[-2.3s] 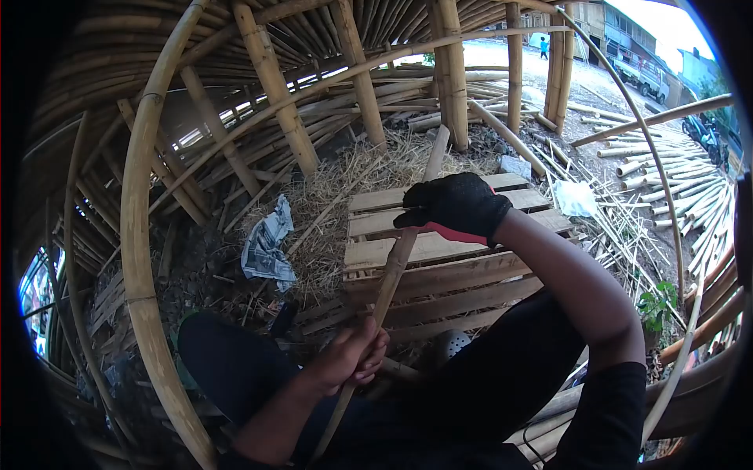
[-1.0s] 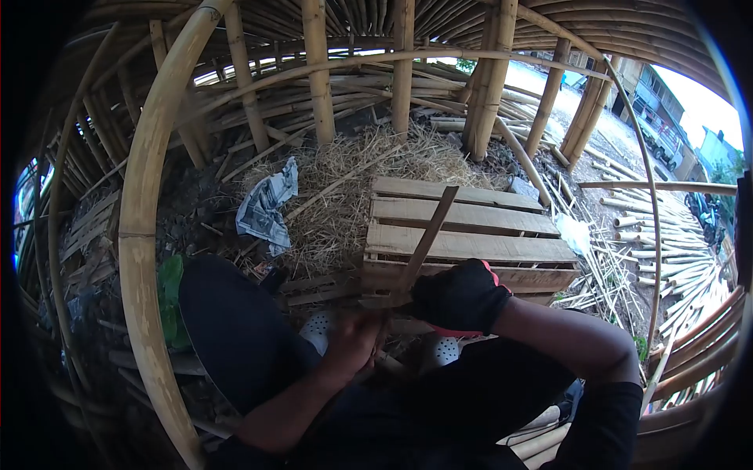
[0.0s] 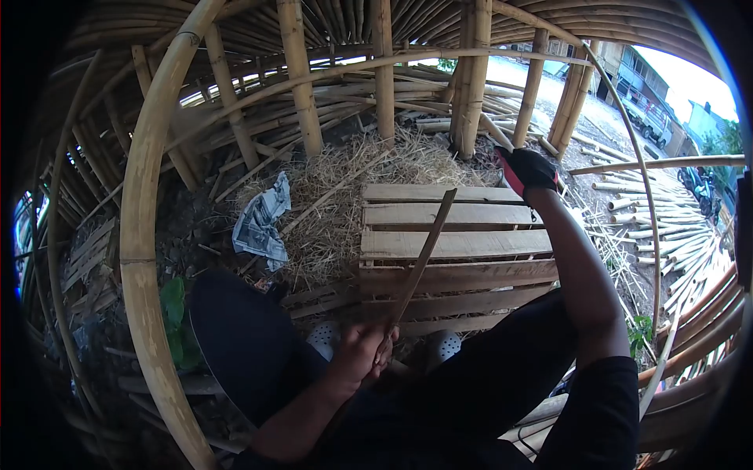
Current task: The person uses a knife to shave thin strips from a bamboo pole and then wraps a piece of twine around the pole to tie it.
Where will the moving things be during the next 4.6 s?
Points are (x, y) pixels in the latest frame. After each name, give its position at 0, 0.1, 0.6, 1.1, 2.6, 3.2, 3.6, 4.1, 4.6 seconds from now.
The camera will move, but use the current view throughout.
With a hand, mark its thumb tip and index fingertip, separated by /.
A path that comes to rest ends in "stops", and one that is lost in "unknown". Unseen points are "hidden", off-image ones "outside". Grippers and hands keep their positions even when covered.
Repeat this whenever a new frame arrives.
thin flat bamboo strip: (401, 305) (399, 302) (399, 297) (388, 303) (396, 310) (407, 317) (401, 305) (391, 300) (376, 301)
small knife: (493, 174) (499, 165) (409, 291) (430, 221) (404, 295) (410, 285) (414, 278) (416, 277) (416, 223)
left hand: (385, 317)/(396, 336) (383, 312)/(393, 332) (380, 313)/(390, 333) (373, 309)/(384, 329) (386, 319)/(391, 334) (390, 331)/(395, 346) (385, 318)/(396, 341) (374, 316)/(387, 333) (366, 306)/(377, 323)
right hand: (497, 145)/(512, 163) (496, 156)/(511, 171) (409, 301)/(429, 289) (434, 229)/(454, 223) (411, 295)/(427, 284) (499, 171)/(516, 186) (418, 289)/(444, 275) (415, 288)/(439, 272) (418, 233)/(442, 224)

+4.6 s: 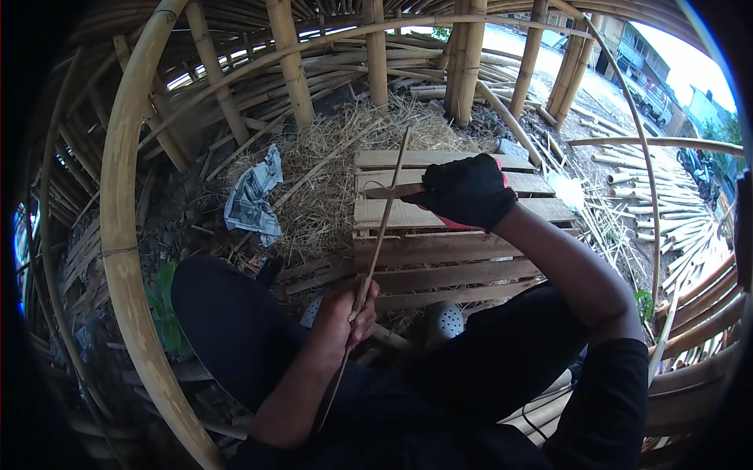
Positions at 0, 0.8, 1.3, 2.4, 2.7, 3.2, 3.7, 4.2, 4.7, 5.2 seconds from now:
thin flat bamboo strip: (371, 275) (380, 283) (393, 272) (414, 252) (429, 254) (428, 265) (404, 289) (396, 306) (398, 300) (392, 298)
small knife: (412, 189) (395, 226) (445, 146) (449, 170) (470, 150) (465, 158) (423, 216) (410, 273) (427, 240) (422, 251)
left hand: (360, 280)/(372, 298) (369, 291)/(378, 307) (376, 296)/(383, 310) (379, 294)/(406, 316) (396, 300)/(415, 312) (409, 284)/(428, 303) (385, 291)/(414, 315) (384, 302)/(395, 326) (389, 309)/(393, 329) (386, 303)/(385, 316)
right hand: (414, 200)/(439, 190) (399, 232)/(426, 217) (446, 156)/(465, 153) (460, 177)/(458, 155) (475, 158)/(474, 145) (475, 168)/(468, 158) (435, 229)/(431, 210) (424, 274)/(428, 264) (433, 248)/(452, 245) (427, 261)/(441, 247)

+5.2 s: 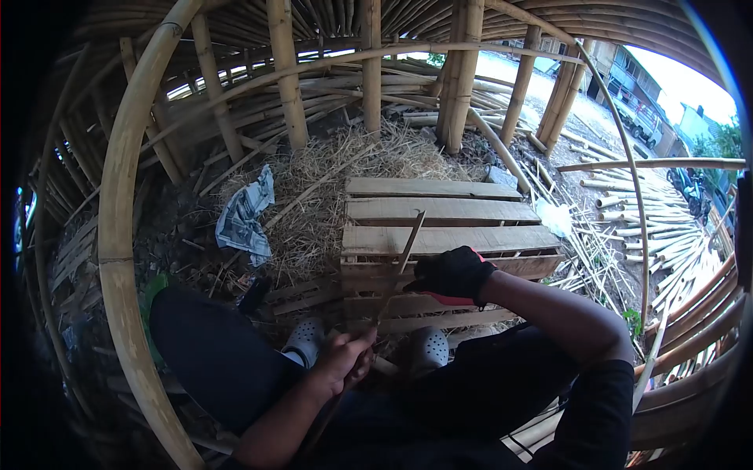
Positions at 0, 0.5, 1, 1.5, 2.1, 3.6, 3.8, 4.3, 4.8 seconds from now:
small knife: (407, 277) (405, 278) (428, 230) (431, 218) (412, 255) (428, 220) (430, 222) (420, 239) (415, 251)
left hand: (372, 327)/(370, 340) (371, 329)/(376, 345) (374, 330)/(379, 347) (370, 334)/(375, 349) (371, 333)/(376, 352) (374, 338)/(378, 351) stops
right hand: (412, 287)/(427, 274) (415, 279)/(418, 275) (431, 237)/(446, 234) (432, 227)/(448, 223) (416, 259)/(425, 253) (436, 200)/(449, 222) (440, 203)/(450, 225) (430, 219)/(443, 240) (424, 231)/(438, 254)

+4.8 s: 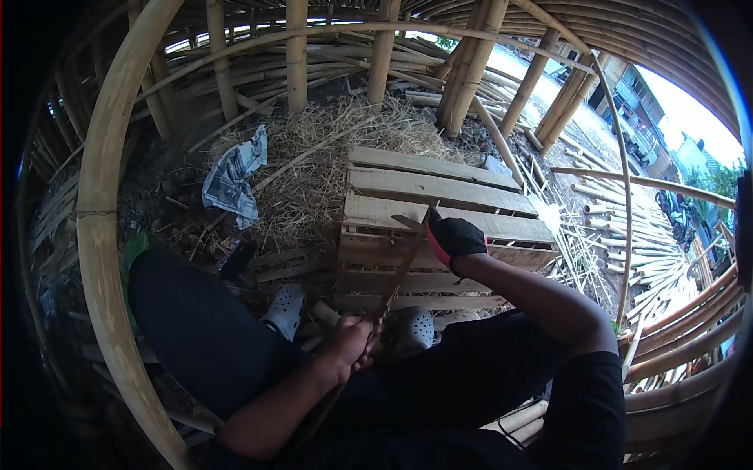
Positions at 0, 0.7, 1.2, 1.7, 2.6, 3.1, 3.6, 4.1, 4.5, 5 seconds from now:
small knife: (419, 228) (408, 252) (402, 269) (389, 280) (397, 268) (399, 278) (395, 275) (392, 275) stops
left hand: (372, 321)/(378, 331) (371, 323)/(377, 335) (368, 331)/(379, 336) (371, 320)/(372, 340) (376, 310)/(377, 337) (370, 309)/(371, 330) (370, 310)/(373, 337) (367, 313)/(373, 338) (365, 305)/(374, 325) (362, 305)/(371, 324)
right hand: (432, 209)/(440, 234) (418, 237)/(426, 249) (417, 253)/(422, 258) (407, 270)/(409, 262) (411, 240)/(424, 290) (395, 247)/(412, 286) (402, 248)/(404, 287) (398, 252)/(413, 292) (400, 281)/(395, 269) (403, 277)/(400, 271)

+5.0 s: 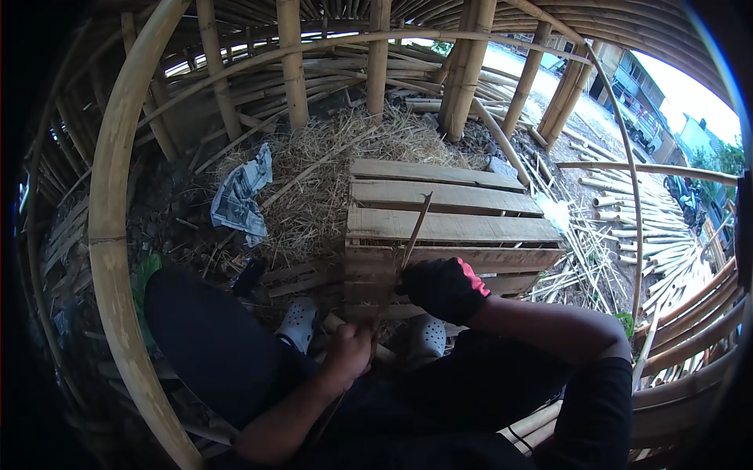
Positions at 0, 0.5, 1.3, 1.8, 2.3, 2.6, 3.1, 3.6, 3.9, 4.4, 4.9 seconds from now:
thin flat bamboo strip: (382, 310) (385, 309) (391, 306) (388, 306) (391, 312) (403, 319) (387, 306) (386, 302) (386, 299) stops
small knife: (395, 290) (396, 283) (399, 272) (397, 280) (403, 290) (416, 298) (406, 279) (415, 256) (462, 188) (442, 214) (444, 215)
left hand: (367, 315)/(377, 334) (371, 317)/(380, 335) (375, 319)/(381, 339) (376, 320)/(375, 337) (378, 320)/(377, 344) (383, 328)/(384, 354) (372, 315)/(379, 337) unknown
right hand: (406, 286)/(403, 280) (416, 284)/(404, 279) (397, 257)/(424, 285) (406, 254)/(407, 287) (407, 265)/(415, 295) (420, 292)/(410, 302) (418, 283)/(404, 281) (424, 244)/(421, 264) (468, 182)/(468, 201) (442, 207)/(457, 215) (447, 176)/(430, 215)

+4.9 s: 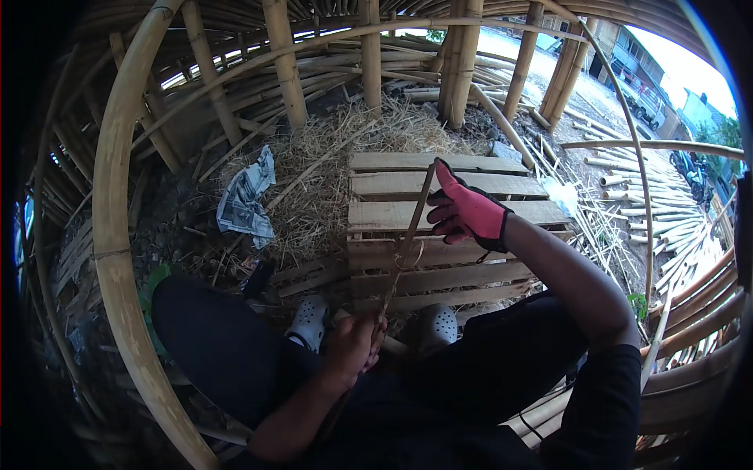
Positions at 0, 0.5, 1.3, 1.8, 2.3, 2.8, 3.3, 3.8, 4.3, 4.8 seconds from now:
thin flat bamboo strip: (391, 287) (391, 264) (382, 275) (395, 280) (396, 279) (396, 280) (390, 280) (387, 277) (384, 279) (416, 275)
left hand: (372, 308)/(382, 327) (371, 299)/(352, 264) (374, 253)/(375, 241) (394, 269)/(398, 255) (391, 272)/(393, 261) (396, 271)/(389, 266) (388, 267)/(380, 262) (376, 257)/(366, 266) (365, 247)/(352, 257) (431, 286)/(411, 300)
right hand: (443, 164)/(430, 204) (394, 208)/(403, 231) (391, 201)/(395, 209) (407, 210)/(402, 220) (403, 216)/(403, 227) (403, 211)/(410, 235) (399, 213)/(405, 237) (394, 207)/(388, 209) (387, 226)/(383, 216) (445, 146)/(429, 166)

